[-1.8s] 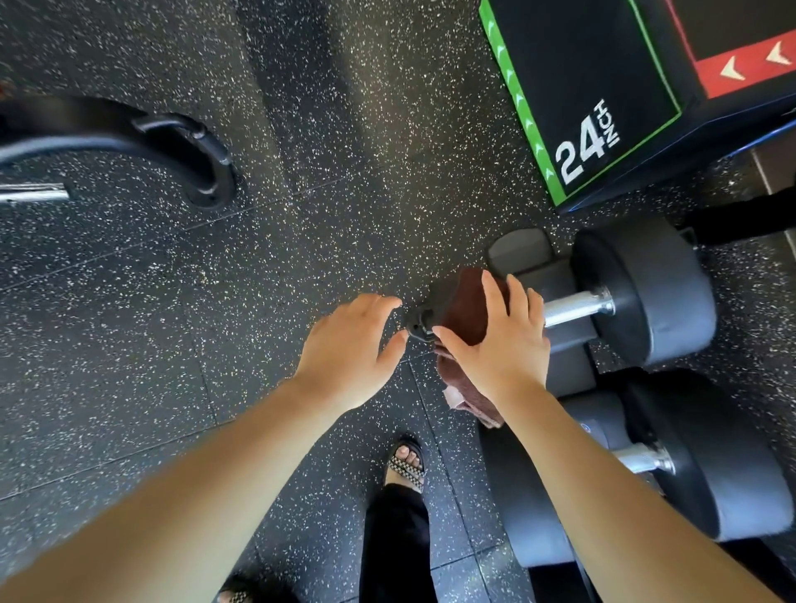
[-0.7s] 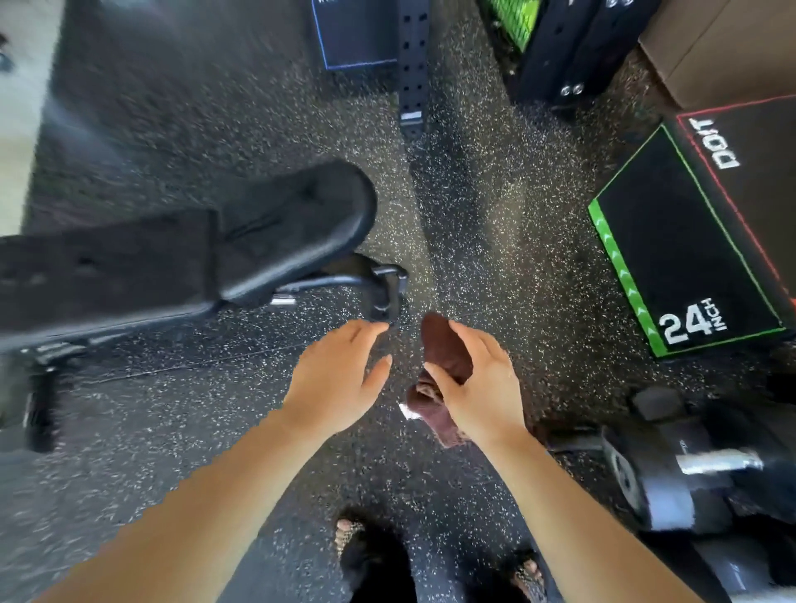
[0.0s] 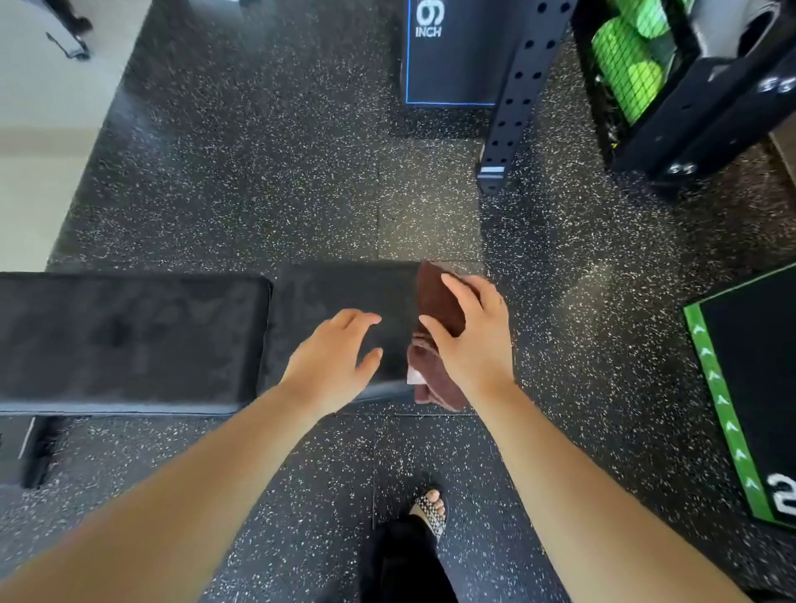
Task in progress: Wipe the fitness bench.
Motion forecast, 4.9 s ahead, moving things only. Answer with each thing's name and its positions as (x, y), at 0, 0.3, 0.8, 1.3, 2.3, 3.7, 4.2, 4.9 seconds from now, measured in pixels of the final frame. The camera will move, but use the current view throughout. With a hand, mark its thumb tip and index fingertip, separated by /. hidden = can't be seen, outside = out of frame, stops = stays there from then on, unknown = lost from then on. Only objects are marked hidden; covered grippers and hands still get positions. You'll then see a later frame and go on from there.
brown towel: (438, 336) (434, 336) (433, 320) (422, 315) (421, 303) (324, 287) (303, 293) (416, 318)
left hand: (379, 347)/(377, 314) (378, 332)/(378, 292) (376, 273)/(378, 258) (374, 270)/(382, 261) (375, 270)/(382, 262) (246, 291)/(255, 279) (244, 295)/(255, 278) (343, 274)/(361, 256)
right hand: (426, 315)/(445, 275) (404, 342)/(429, 301) (424, 286)/(443, 266) (401, 293)/(424, 272) (396, 286)/(431, 267) (300, 258)/(320, 252) (276, 271)/(295, 257) (412, 297)/(430, 281)

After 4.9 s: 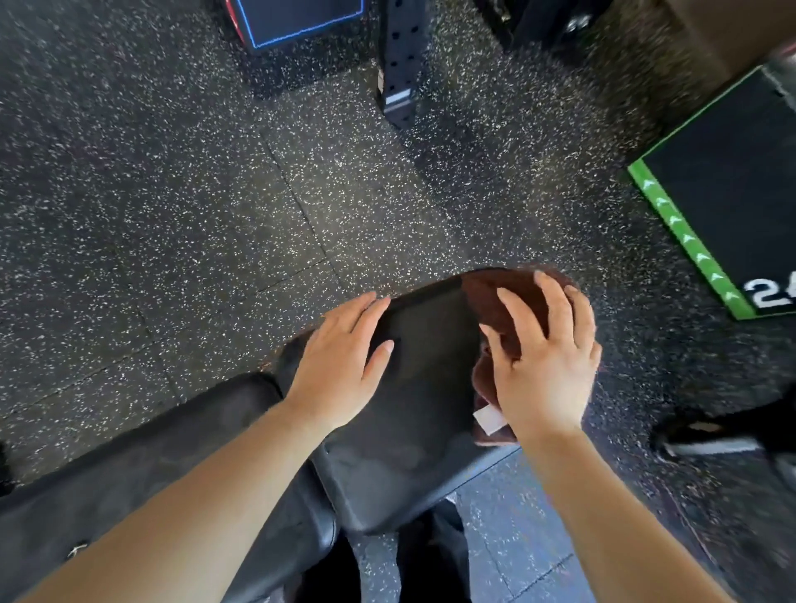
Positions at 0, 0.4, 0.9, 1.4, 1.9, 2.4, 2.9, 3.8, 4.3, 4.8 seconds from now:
brown towel: (516, 351) (546, 339) (556, 348) (553, 370) (420, 468) (391, 483) (369, 503) (354, 476) (322, 425) (314, 415)
left hand: (391, 340)/(385, 298) (474, 307)/(469, 269) (472, 308)/(467, 268) (446, 352)/(440, 303) (324, 487)/(320, 437) (285, 458)/(271, 412) (276, 457)/(268, 428) (244, 456)/(227, 425) (237, 447)/(214, 414) (238, 446)/(214, 415)
right hand: (495, 326)/(505, 294) (539, 289)/(559, 263) (542, 305)/(564, 278) (543, 341)/(554, 314) (392, 464)/(391, 438) (352, 477)/(354, 454) (326, 505)/(338, 479) (295, 465)/(299, 435) (266, 420)/(265, 387) (265, 417)/(254, 375)

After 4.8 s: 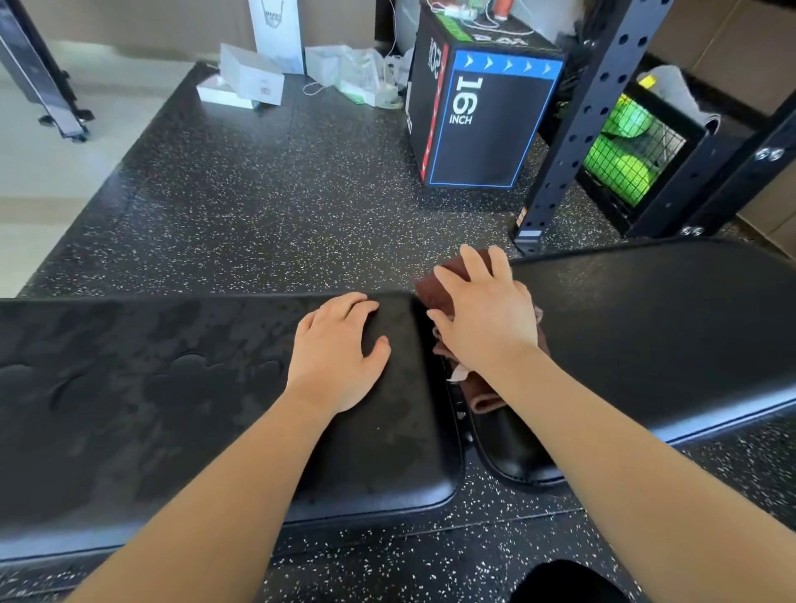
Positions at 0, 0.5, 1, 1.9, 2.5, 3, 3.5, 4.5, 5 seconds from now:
brown towel: (476, 329) (430, 390) (395, 396) (394, 454) (365, 448) (362, 422) (351, 362) (336, 342) (313, 357)
left hand: (384, 334)/(374, 299) (350, 357)/(343, 320) (316, 360)/(304, 322) (317, 391)/(313, 350) (262, 410)/(264, 368) (263, 409)/(264, 365) (271, 355)/(266, 317) (271, 357)/(267, 320) (226, 320)/(229, 294)
right hand: (432, 307)/(440, 263) (408, 348)/(416, 309) (372, 365)/(388, 329) (377, 422)/(384, 386) (331, 419)/(352, 361) (316, 404)/(341, 346) (305, 338)/(329, 296) (300, 322)/(320, 286) (269, 332)/(292, 289)

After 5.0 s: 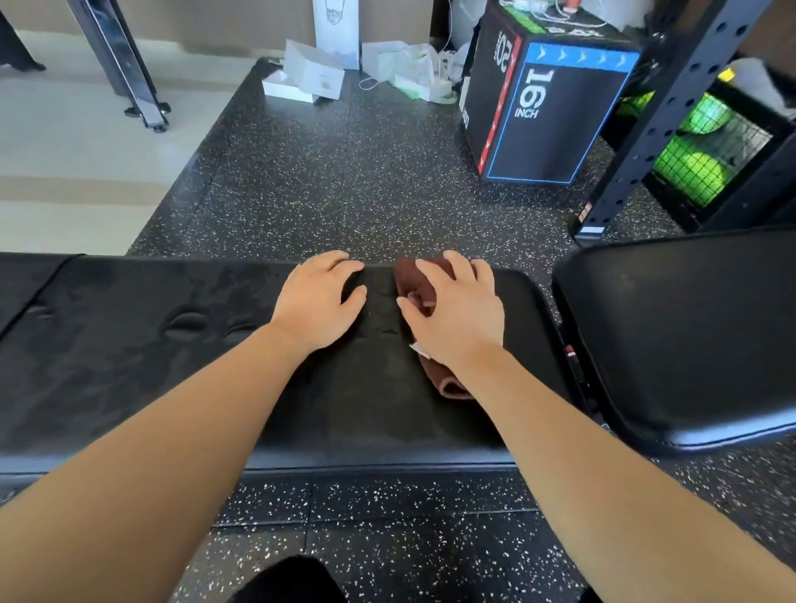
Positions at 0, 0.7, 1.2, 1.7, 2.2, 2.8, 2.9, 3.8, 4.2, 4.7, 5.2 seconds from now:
brown towel: (440, 323) (432, 304) (438, 299) (426, 280) (376, 280) (354, 322) (351, 315) (267, 353) (446, 383) (328, 412) (240, 400)
left hand: (360, 285)/(357, 262) (360, 281)/(355, 264) (358, 279)/(356, 263) (349, 274)/(351, 266) (292, 272)/(298, 264) (284, 277)/(295, 265) (262, 281)/(278, 267) (222, 304)/(252, 288) (253, 382)/(282, 351) (243, 374)/(259, 339) (146, 363)/(170, 329)
right hand: (404, 296)/(421, 259) (403, 285)/(419, 259) (408, 285)/(420, 259) (399, 252)/(417, 239) (353, 257)/(371, 242) (329, 317)/(345, 292) (325, 299)/(344, 279) (245, 348)/(268, 313) (425, 357)/(455, 341) (305, 400)/(330, 374) (215, 368)/(251, 351)

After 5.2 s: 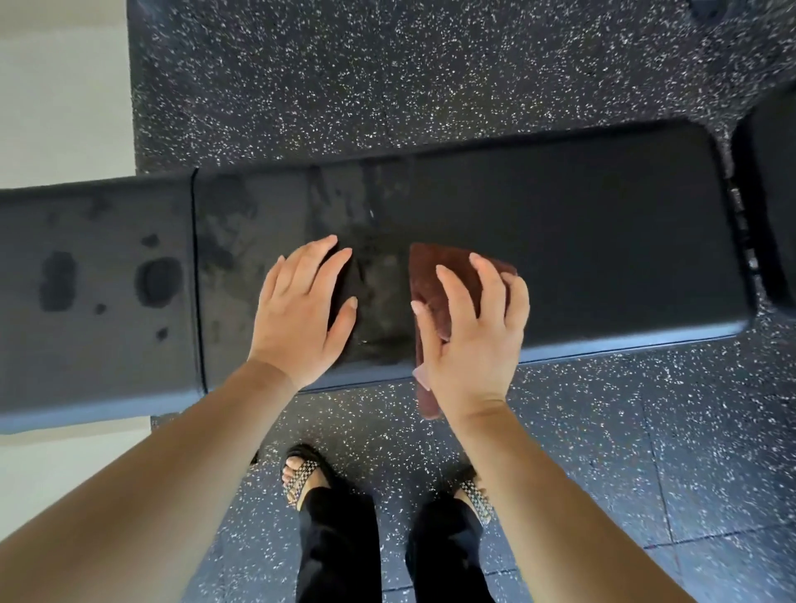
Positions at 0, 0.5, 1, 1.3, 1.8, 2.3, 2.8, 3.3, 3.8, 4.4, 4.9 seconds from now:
brown towel: (455, 323) (422, 299) (414, 256) (414, 251) (402, 198) (401, 177) (385, 207) (342, 207) (326, 182) (317, 229) (270, 268)
left hand: (349, 296)/(342, 252) (316, 268)/(311, 224) (316, 268)/(311, 225) (285, 206)/(285, 170) (286, 188)/(283, 163) (286, 189)/(283, 164) (286, 187)/(284, 162) (236, 191)/(236, 163) (227, 194)/(232, 165) (200, 211)/(210, 176) (178, 241)/(186, 201)
right hand: (425, 298)/(443, 273) (392, 274)/(412, 237) (377, 252)/(419, 196) (376, 220)/(414, 174) (372, 181)/(392, 149) (373, 151)/(393, 121) (347, 181)/(382, 135) (310, 168)/(326, 138) (293, 134)/(316, 120) (292, 212)/(310, 175) (250, 253)/(260, 215)

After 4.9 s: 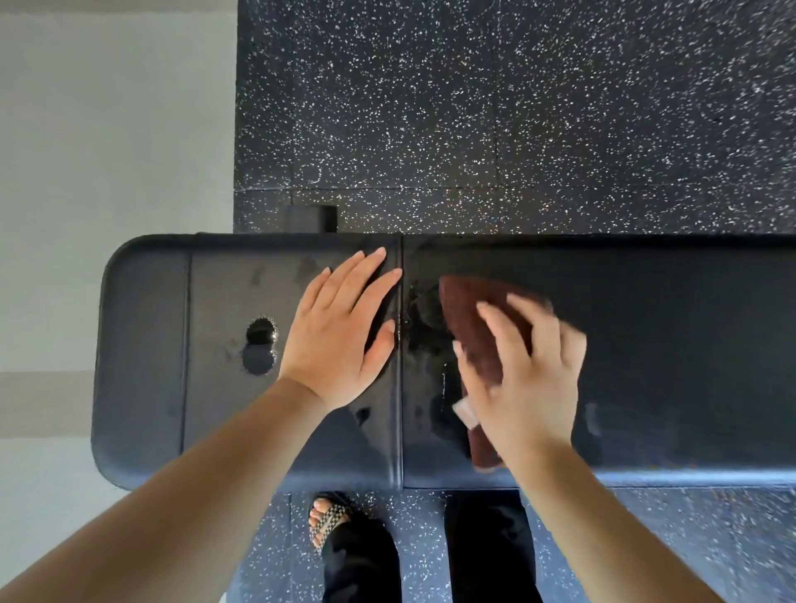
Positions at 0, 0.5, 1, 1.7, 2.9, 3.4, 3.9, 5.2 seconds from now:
brown towel: (493, 363) (484, 330) (524, 278) (420, 301) (373, 268) (324, 267) (308, 324) (324, 371)
left hand: (388, 317)/(391, 271) (386, 316)/(391, 270) (321, 287)/(319, 245) (276, 290)/(289, 246) (246, 303)/(259, 259) (223, 313)/(218, 257) (216, 316)/(214, 264) (169, 352)/(154, 305)
right hand: (465, 341)/(484, 304) (454, 301)/(474, 264) (494, 243)/(519, 208) (390, 265)/(413, 236) (338, 219)/(365, 194) (287, 218)/(317, 194) (275, 295)/(302, 266) (305, 366)/(299, 320)

